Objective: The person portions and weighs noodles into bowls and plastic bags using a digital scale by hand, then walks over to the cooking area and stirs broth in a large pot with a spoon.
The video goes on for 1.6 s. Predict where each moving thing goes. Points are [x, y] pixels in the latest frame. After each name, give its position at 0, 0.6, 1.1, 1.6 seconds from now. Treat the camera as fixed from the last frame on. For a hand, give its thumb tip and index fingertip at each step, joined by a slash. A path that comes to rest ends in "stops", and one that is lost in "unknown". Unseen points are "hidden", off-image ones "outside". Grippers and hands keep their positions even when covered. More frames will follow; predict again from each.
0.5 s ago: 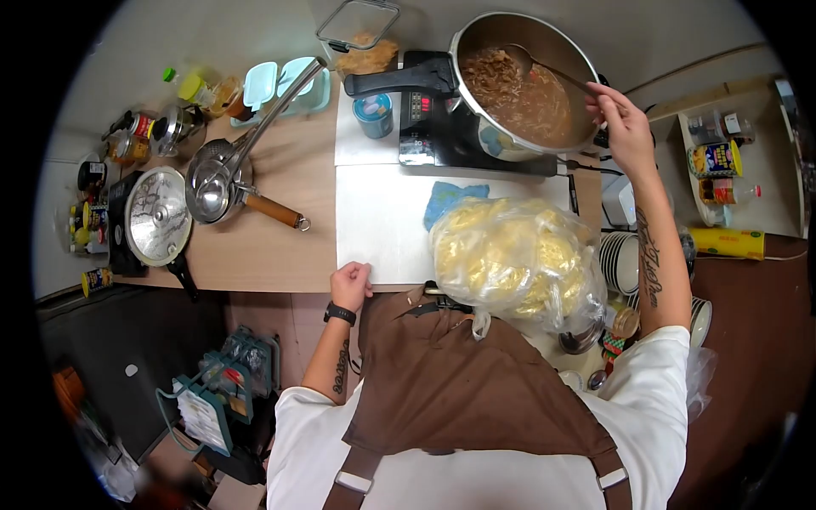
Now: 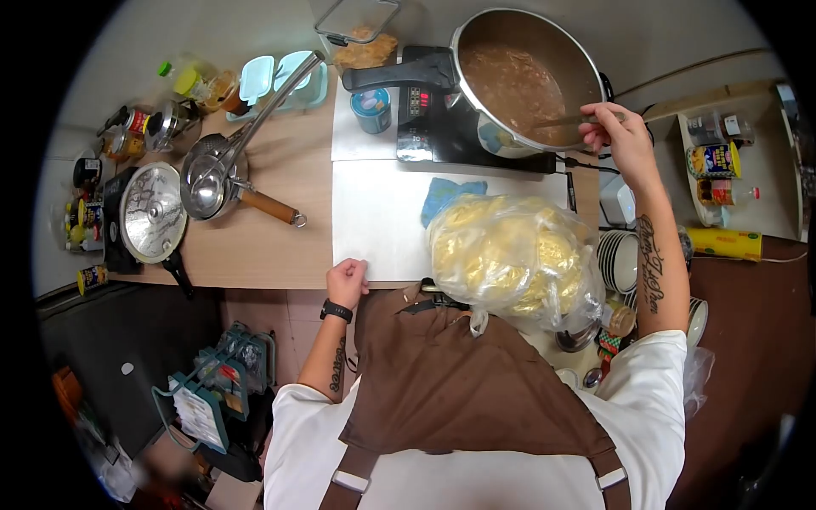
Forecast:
long metal spoon: [570, 121] [568, 118] [553, 72] [588, 122]
right hand: [599, 108]/[583, 112] [574, 120]/[572, 110] [608, 83]/[593, 78] [596, 113]/[591, 118]

